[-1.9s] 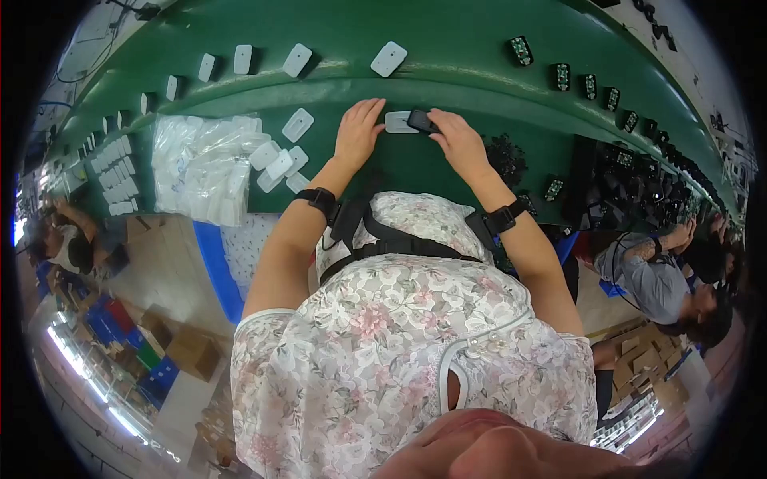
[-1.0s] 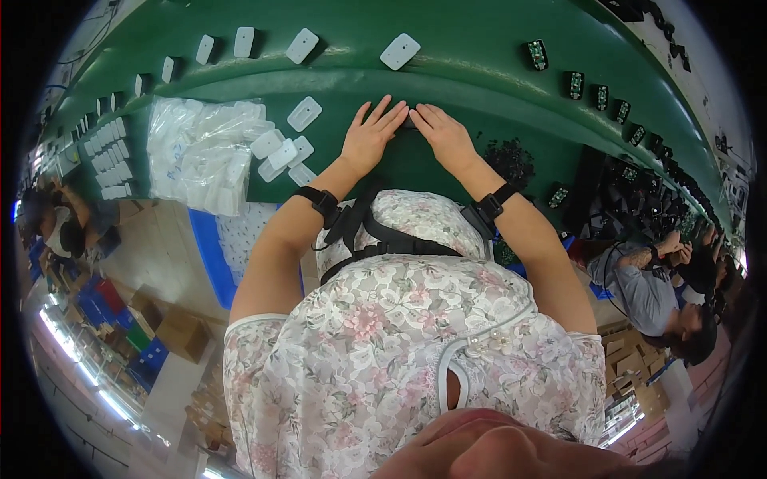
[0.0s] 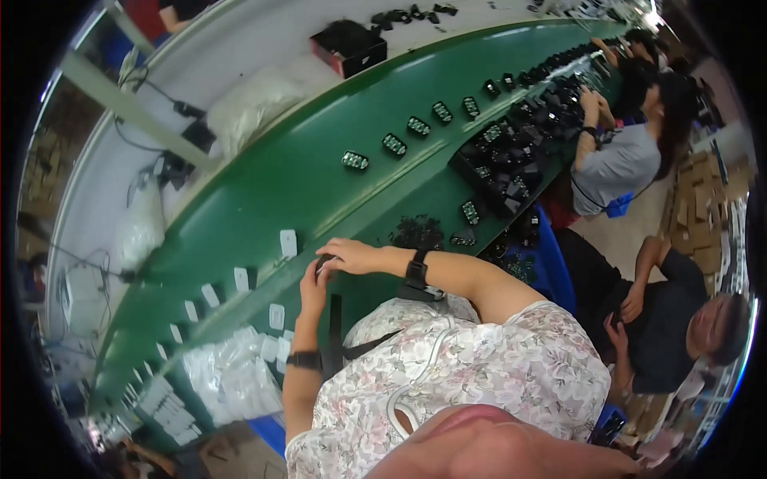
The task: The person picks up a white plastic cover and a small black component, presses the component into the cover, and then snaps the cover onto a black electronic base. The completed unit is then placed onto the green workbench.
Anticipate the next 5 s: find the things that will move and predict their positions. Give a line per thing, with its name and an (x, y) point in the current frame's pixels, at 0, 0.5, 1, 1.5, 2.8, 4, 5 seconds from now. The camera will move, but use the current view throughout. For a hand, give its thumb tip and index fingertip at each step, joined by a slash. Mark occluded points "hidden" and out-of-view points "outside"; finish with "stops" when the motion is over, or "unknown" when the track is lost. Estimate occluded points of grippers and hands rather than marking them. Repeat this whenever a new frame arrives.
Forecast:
white plastic cover: hidden (321, 252) (295, 300) (273, 370) (300, 213) (281, 230) (281, 230)
black electronic base: (325, 261) (317, 234) (287, 278) (249, 363) (309, 215) (290, 231) (290, 231)
white plastic cover: (277, 316) (277, 316) (277, 316) (277, 316) (277, 316) (351, 279) (346, 256)
small black component: hidden hidden hidden hidden hidden (363, 242) (338, 264)
left hand: (328, 265)/(324, 260) (306, 251)/(303, 242) (267, 304)/(251, 266) (236, 400)/(194, 331) (307, 229)/(300, 235) (337, 270)/(334, 258) (336, 266)/(335, 257)
right hand: (325, 265)/(320, 253) (323, 248)/(315, 228) (319, 306)/(280, 255) (313, 374)/(264, 335) (399, 237)/(401, 226) (371, 234)/(366, 237) (350, 263)/(350, 257)

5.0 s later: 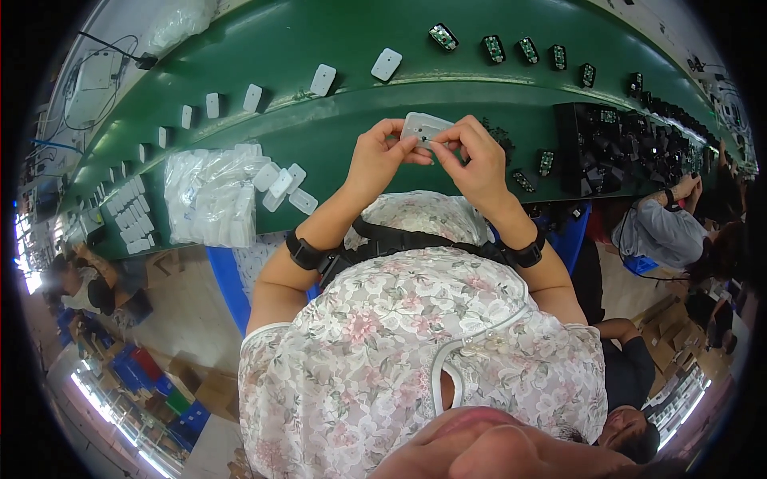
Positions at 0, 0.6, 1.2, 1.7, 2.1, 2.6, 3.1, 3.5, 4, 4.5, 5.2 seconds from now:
white plastic cover: (427, 131) (425, 127) (429, 144) (390, 142) (395, 119) (399, 124) hidden hidden hidden hidden (408, 97)
black electronic base: (443, 37) (443, 37) (443, 37) (443, 37) (454, 20) (438, 100) (393, 125) (395, 121) (398, 123) (400, 122) (402, 78)
small black component: (424, 139) (423, 135) (401, 138) (387, 139) (392, 117) (400, 123) hidden hidden hidden hidden hidden
left hand: (415, 137)/(418, 127) (417, 135)/(415, 132) (416, 148)/(418, 147) (381, 121)/(384, 123) (400, 120)/(385, 101) (389, 135)/(394, 108) (368, 138)/(379, 113) (374, 140)/(388, 114) (394, 143)/(392, 113) (392, 135)/(393, 112) (401, 95)/(402, 79)
right hand: (438, 145)/(443, 140) (427, 140)/(434, 138) (427, 150)/(435, 142) (437, 53)/(459, 37) (449, 26)/(463, 8) (445, 112)/(448, 93) (407, 138)/(399, 120) (411, 136)/(402, 117) (412, 138)/(405, 119) (414, 132)/(404, 115) (422, 78)/(410, 74)

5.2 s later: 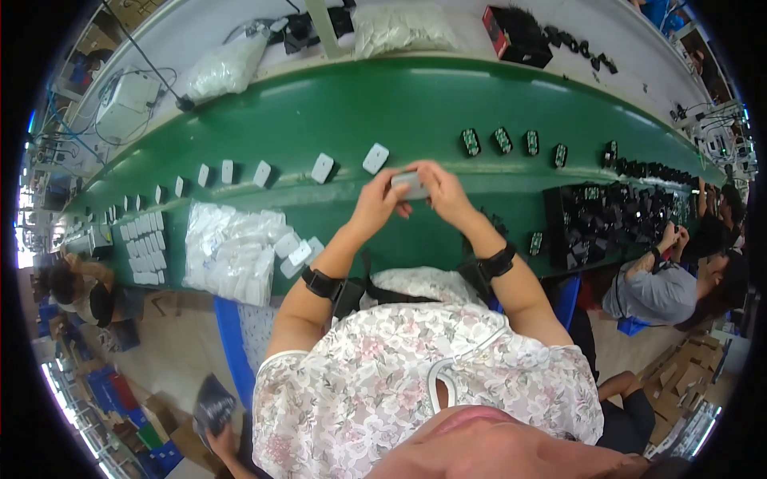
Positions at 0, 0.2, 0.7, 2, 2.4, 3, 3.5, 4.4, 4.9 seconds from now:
white plastic cover: (409, 184) (410, 171) (425, 181) (417, 155) (406, 161) stops
black electronic base: (405, 172) (406, 159) (417, 174) (424, 162) (413, 168) stops
white plastic cover: hidden hidden hidden hidden hidden hidden hidden (344, 214) (390, 205)
small black component: hidden hidden hidden hidden hidden hidden (467, 224) (449, 212) (398, 205)
left hand: (404, 185)/(405, 173) (403, 174)/(402, 164) (405, 186)/(403, 182) (403, 161)/(387, 162) (390, 225)/(382, 221) (344, 235)/(338, 234) (295, 228)/(293, 225) (341, 211)/(340, 208) (383, 209)/(386, 200)
right hand: (419, 170)/(411, 168) (437, 158)/(413, 150) (422, 185)/(414, 170) (461, 230)/(469, 228) (475, 225)/(481, 223) (474, 220)/(479, 222) (470, 220)/(469, 218) (449, 212)/(448, 208) (403, 206)/(400, 193)

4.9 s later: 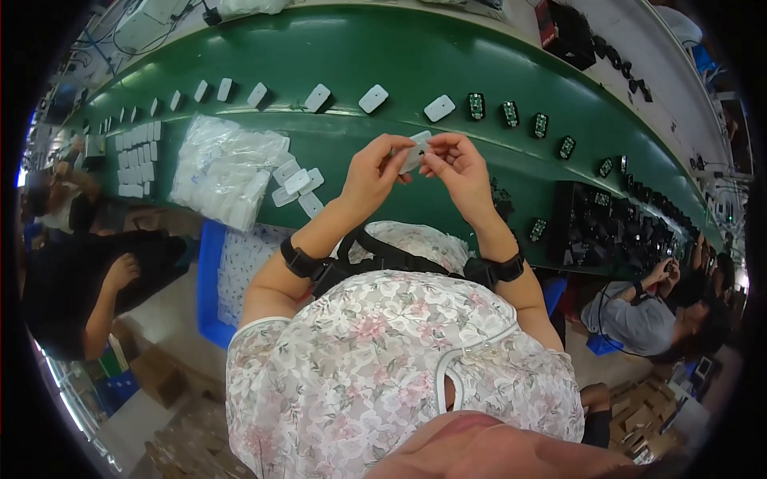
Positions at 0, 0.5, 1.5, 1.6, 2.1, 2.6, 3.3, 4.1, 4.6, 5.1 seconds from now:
white plastic cover: (413, 151) (434, 162) (442, 158) (440, 158) (441, 171) (426, 174) (393, 171) hidden hidden hidden
black electronic base: (476, 105) (476, 105) (476, 105) (476, 105) (476, 105) (476, 105) (476, 123) (403, 171) stops
small black component: (423, 153) (430, 160) (433, 166) (433, 168) (433, 175) (421, 175) (392, 175) hidden hidden hidden
left hand: (405, 154)/(410, 144) (421, 162)/(425, 156) (425, 169)/(430, 162) (426, 169)/(429, 163) (426, 173)/(426, 171) (405, 170)/(410, 167) (392, 187)/(381, 165) (377, 180)/(390, 157) (376, 188)/(400, 169) (397, 197)/(405, 169)
right hand: (430, 155)/(429, 141) (436, 168)/(439, 163) (440, 168)/(446, 169) (437, 171)/(445, 171) (437, 180)/(450, 172) (427, 178)/(437, 175) (464, 128)/(476, 114) (414, 186)/(409, 169) (415, 192)/(407, 175) (422, 192)/(410, 172)

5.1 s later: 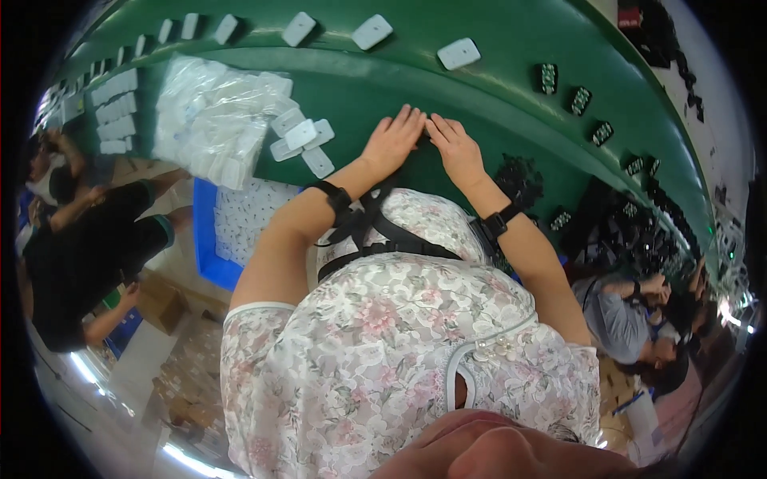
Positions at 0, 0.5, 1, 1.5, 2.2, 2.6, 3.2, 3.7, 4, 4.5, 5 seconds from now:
white plastic cover: (458, 54) (458, 54) (458, 54) (458, 54) (458, 54) (445, 58) (471, 95) (456, 124) (467, 149) (477, 172) (463, 169)
black electronic base: (463, 66) (463, 66) (463, 66) (463, 66) (463, 66) (449, 70) (471, 108) (458, 110) (470, 132) (479, 155) (464, 151)
white plastic cover: hidden hidden (425, 144) (408, 122) (411, 134) (394, 90) (414, 49) (421, 45) stops
black electronic base: (425, 127) (440, 120) (397, 142) (400, 134) (405, 122) (405, 97) (423, 58) (430, 55) stops
left hand: (414, 145)/(427, 118) (441, 120)/(440, 106) (426, 131)/(421, 129) (400, 113)/(396, 118) (399, 130)/(397, 127) (387, 90)/(386, 94) (409, 51)/(395, 58) (453, 120)/(459, 104) (459, 144)/(465, 125) (467, 172)/(474, 143) (459, 163)/(456, 144)
right hand: (443, 145)/(433, 122) (447, 118)/(445, 102) (446, 108)/(431, 120) (444, 103)/(417, 97) (420, 128)/(414, 104) (459, 63)/(450, 39) (476, 113)/(487, 84) (472, 150)/(485, 114) (475, 177)/(497, 141) (493, 181)/(501, 154) (485, 173)/(488, 152)

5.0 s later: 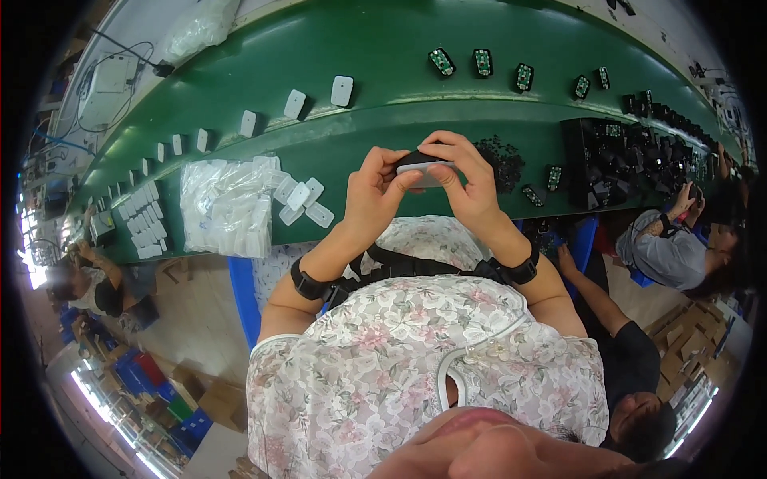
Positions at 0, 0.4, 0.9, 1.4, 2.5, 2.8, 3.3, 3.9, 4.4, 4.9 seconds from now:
white plastic cover: (425, 175) (445, 173) (438, 193) (439, 169) (391, 126) (428, 124) (430, 155) (362, 28) (347, 35) (336, 35)
black electronic base: (421, 159) (439, 159) (434, 183) hidden hidden hidden (417, 146) (366, 31) (358, 33) (355, 31)
white plastic cover: (342, 91) (342, 91) (342, 91) (342, 91) (342, 91) (342, 91) (342, 91) (342, 91) (342, 91) (287, 52)
black electronic base: (354, 95) (354, 95) (354, 95) (354, 95) (354, 95) (354, 95) (354, 95) (354, 95) (354, 95) (297, 53)
left hand: (413, 171)/(406, 156) (435, 172)/(436, 160) (427, 198)/(430, 193) (435, 165)/(437, 163) (390, 121)/(393, 126) (423, 125)/(426, 124) (415, 162)/(411, 152) (353, 28)/(355, 37) (343, 36)/(328, 48) (296, 62)/(272, 65)
right hand: (432, 167)/(426, 148) (459, 157)/(450, 151) (447, 188)/(444, 174) (480, 202)/(495, 174) (465, 287)/(464, 282) (519, 220)/(521, 218) (432, 154)/(431, 127) (402, 79)/(400, 69) (395, 94)/(390, 94) (386, 96)/(385, 95)

